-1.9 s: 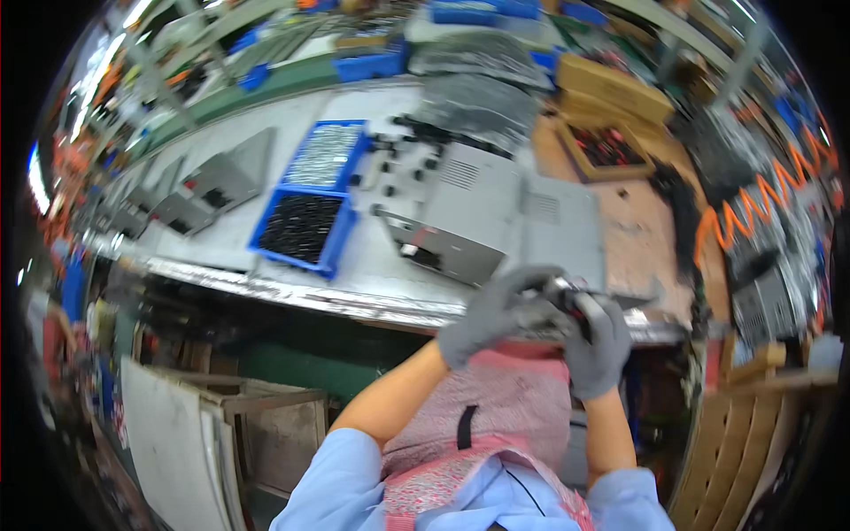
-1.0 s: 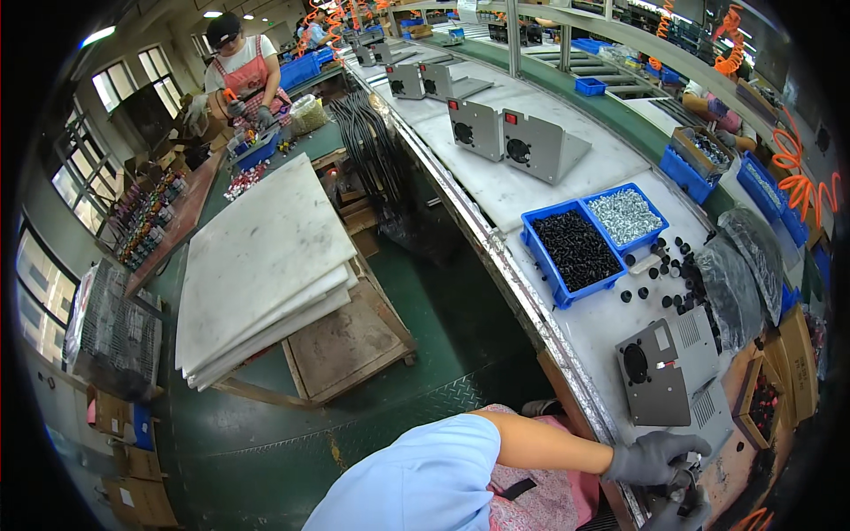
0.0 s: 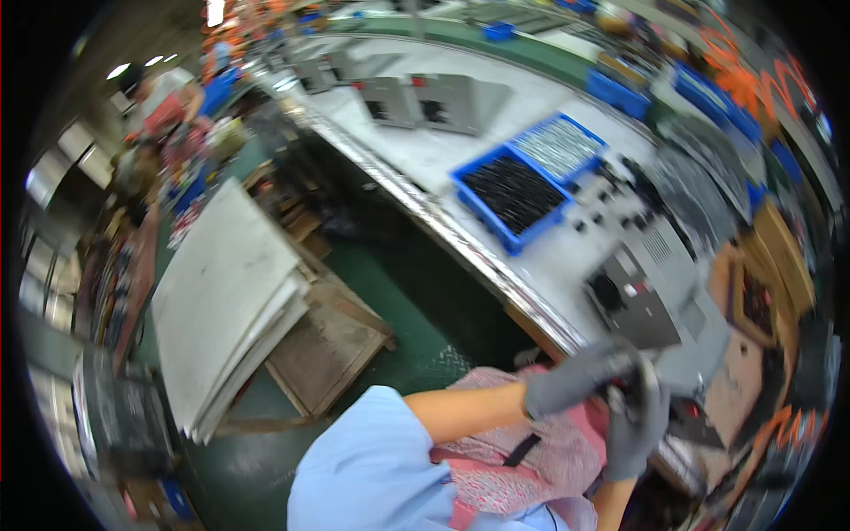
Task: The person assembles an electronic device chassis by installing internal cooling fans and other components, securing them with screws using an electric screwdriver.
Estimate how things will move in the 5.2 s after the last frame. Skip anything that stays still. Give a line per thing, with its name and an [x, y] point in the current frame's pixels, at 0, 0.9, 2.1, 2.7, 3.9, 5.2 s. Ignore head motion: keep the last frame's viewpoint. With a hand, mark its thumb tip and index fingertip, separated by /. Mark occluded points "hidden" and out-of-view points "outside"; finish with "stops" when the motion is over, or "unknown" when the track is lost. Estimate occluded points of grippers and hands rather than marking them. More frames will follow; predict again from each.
grey chassis panel with fan: [640, 285] [640, 285] [634, 262] [635, 268] [643, 271] [660, 363]
red rocker switch: [627, 385] [597, 334] [620, 302] [617, 289] hidden [676, 412]
white conveyor pallet board: [432, 119] [432, 119] [432, 119] [432, 119] [403, 109] [402, 92]
left hand: [627, 356]/[636, 359] [590, 321]/[600, 316] [618, 302]/[631, 278] [547, 246]/[553, 224] [398, 176]/[393, 166] [654, 364]/[701, 351]
right hand: [614, 392]/[641, 363] [589, 347]/[620, 321] [614, 317]/[646, 282] [628, 314]/[646, 292] [632, 343]/[653, 313] [692, 423]/[702, 411]

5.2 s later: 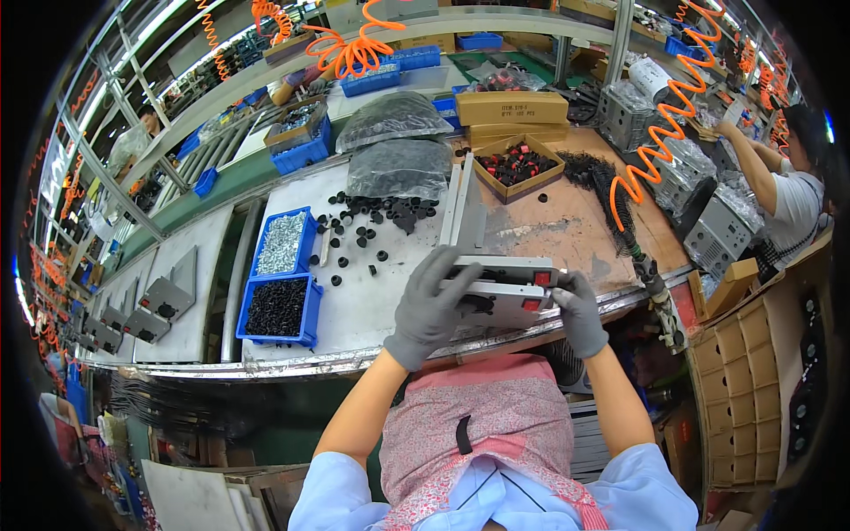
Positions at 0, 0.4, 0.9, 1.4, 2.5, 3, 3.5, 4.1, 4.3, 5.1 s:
grey chassis panel with fan: [481, 295] [482, 271] [492, 220] [476, 5] outside hidden hidden hidden hidden hidden
grey chassis panel with fan: [494, 268] [493, 249] [502, 203] outside outside hidden hidden hidden hidden hidden
grey vented metal panel: hidden hidden hidden hidden hidden hidden hidden [593, 501] [598, 499] [613, 509]
grey vented metal panel: hidden hidden hidden hidden hidden hidden hidden [598, 505] [603, 502] [618, 513]
left hand: [467, 305]/[476, 264] [469, 307]/[458, 271] [475, 301]/[478, 287] [526, 347]/[536, 337] [512, 310]/[521, 295] [496, 322]/[508, 310] [496, 307]/[501, 299] [471, 288]/[472, 278] [465, 287]/[464, 277] [473, 294]/[474, 282]
right hand: [556, 294]/[555, 277] [508, 307]/[514, 253] [551, 252]/[530, 206] outside [429, 4]/[437, 0] [563, 232]/[557, 210] [592, 470]/[591, 468] [588, 501]/[585, 508] [589, 498]/[588, 505] [598, 518]/[599, 524]

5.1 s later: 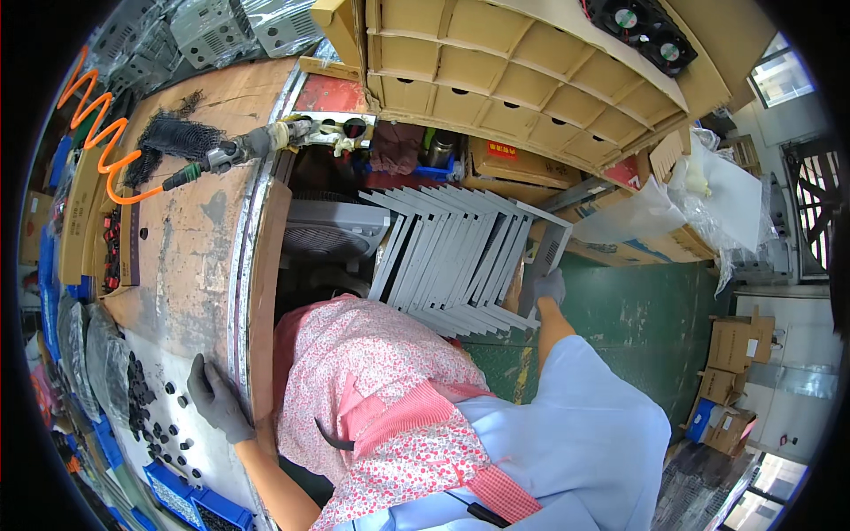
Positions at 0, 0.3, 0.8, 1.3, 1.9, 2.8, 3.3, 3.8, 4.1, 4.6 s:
grey vented metal panel: [542, 255] [547, 254] [425, 198] [209, 423] [180, 404] [205, 338] [215, 338] stops
grey vented metal panel: [550, 255] [555, 257] [434, 206] [192, 398] [284, 346] [237, 216] [195, 267] stops
left hand: [206, 367]/[197, 357] [207, 363]/[199, 353] [212, 373]/[204, 363] [210, 497]/[185, 465] [197, 478]/[182, 473] [256, 383]/[232, 380] [247, 396]/[236, 390] [171, 408]/[152, 419] [153, 390]/[141, 392] [165, 392]/[153, 391]
right hand: [541, 276]/[550, 275] [551, 272]/[558, 272] [486, 229]/[485, 200] [163, 380]/[147, 368] [230, 180]/[236, 205] [305, 170]/[303, 158] [225, 285]/[214, 279] [172, 391]/[145, 379] [161, 384]/[139, 373] [166, 381]/[149, 378]

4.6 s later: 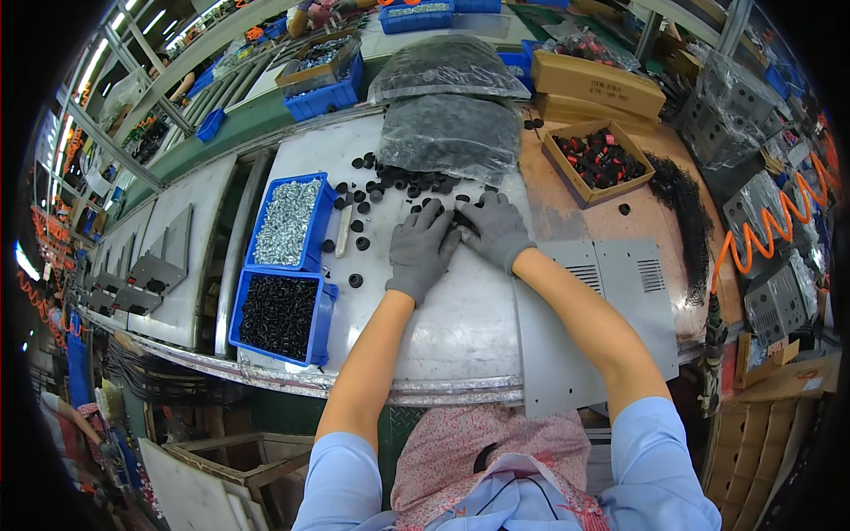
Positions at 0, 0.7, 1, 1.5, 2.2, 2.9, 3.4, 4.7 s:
black rubber foot: hidden hidden [550, 232] [621, 255] [591, 254] stops
black rubber foot: hidden hidden hidden hidden [624, 259] [607, 256] stops
black rubber foot: hidden hidden hidden [410, 229] [531, 265] [539, 258] stops
left hand: [459, 236]/[450, 212] [442, 240]/[428, 230] [439, 236]/[430, 222] [421, 230]/[411, 213] [534, 279]/[532, 273] [512, 238]/[527, 241] [556, 315]/[553, 303] [550, 335]/[553, 316]
right hand: [465, 233]/[461, 203] [509, 196]/[504, 196] [545, 211]/[536, 209] [613, 252]/[623, 239] [603, 257]/[604, 248] [662, 239]/[650, 237] [625, 246]/[626, 240] [643, 338]/[648, 318]

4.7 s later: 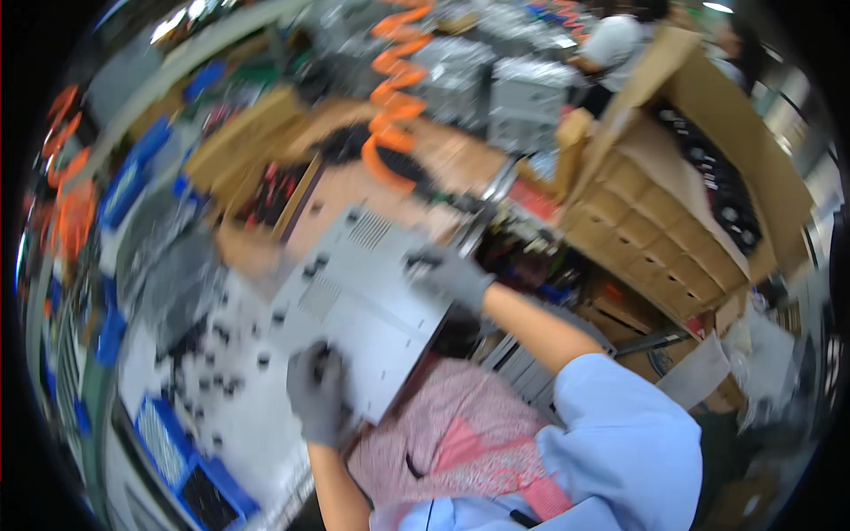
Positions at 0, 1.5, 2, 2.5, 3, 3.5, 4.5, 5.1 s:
powered screwdriver with orange hose: [491, 219] [491, 219] [491, 219] [491, 219] [491, 219] [491, 219] [479, 205] [474, 211]
black rubber foot: [323, 356] [396, 335] stops
black rubber foot: [420, 268] [406, 306] stops
black rubber foot: hidden [433, 262] [438, 279] stops
left hand: [334, 360]/[323, 346] [345, 364]/[331, 346] [318, 367]/[330, 356] [274, 396]/[282, 370] [278, 401]/[265, 385] [175, 429]/[162, 419] [151, 450]/[147, 447] [147, 450]/[146, 445]
right hand: [414, 278]/[404, 261] [434, 276]/[430, 264] [427, 258]/[420, 257] [309, 409]/[288, 391] [280, 381]/[273, 372] [277, 353]/[262, 340] [480, 197]/[479, 190] [470, 224]/[468, 200]

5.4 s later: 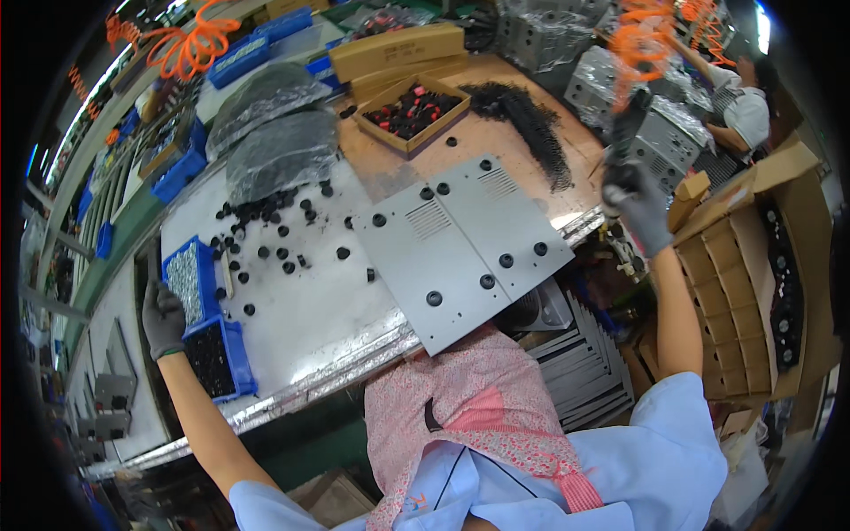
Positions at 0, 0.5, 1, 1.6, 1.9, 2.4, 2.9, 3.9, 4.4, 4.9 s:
powered screwdriver with orange hose: [624, 173] [522, 222] [478, 289] [485, 295] [491, 248] [487, 231] [498, 241] [456, 257] [508, 251] [507, 206]
black rubber foot: [379, 220] [379, 220] [379, 220] [379, 220] [379, 220] [373, 225] [371, 225] [372, 224] [371, 228] [337, 222]
small silver screws: hidden [406, 308] [412, 307] [414, 294] [367, 307] hidden hidden hidden hidden hidden
left hand: [149, 282]/[154, 280] [392, 297]/[407, 287] [391, 292]/[419, 302] [393, 290]/[424, 287] [360, 288]/[376, 279] [384, 231]/[368, 220] [381, 230]/[371, 224] [382, 229]/[369, 220] [382, 232]/[370, 225] [348, 233]/[335, 223]
right hand: [610, 189]/[618, 164] [544, 225]/[515, 187] [499, 305]/[482, 249] [525, 320]/[498, 252] [525, 242]/[504, 199] [497, 220]/[477, 193] [482, 236]/[481, 206] unknown

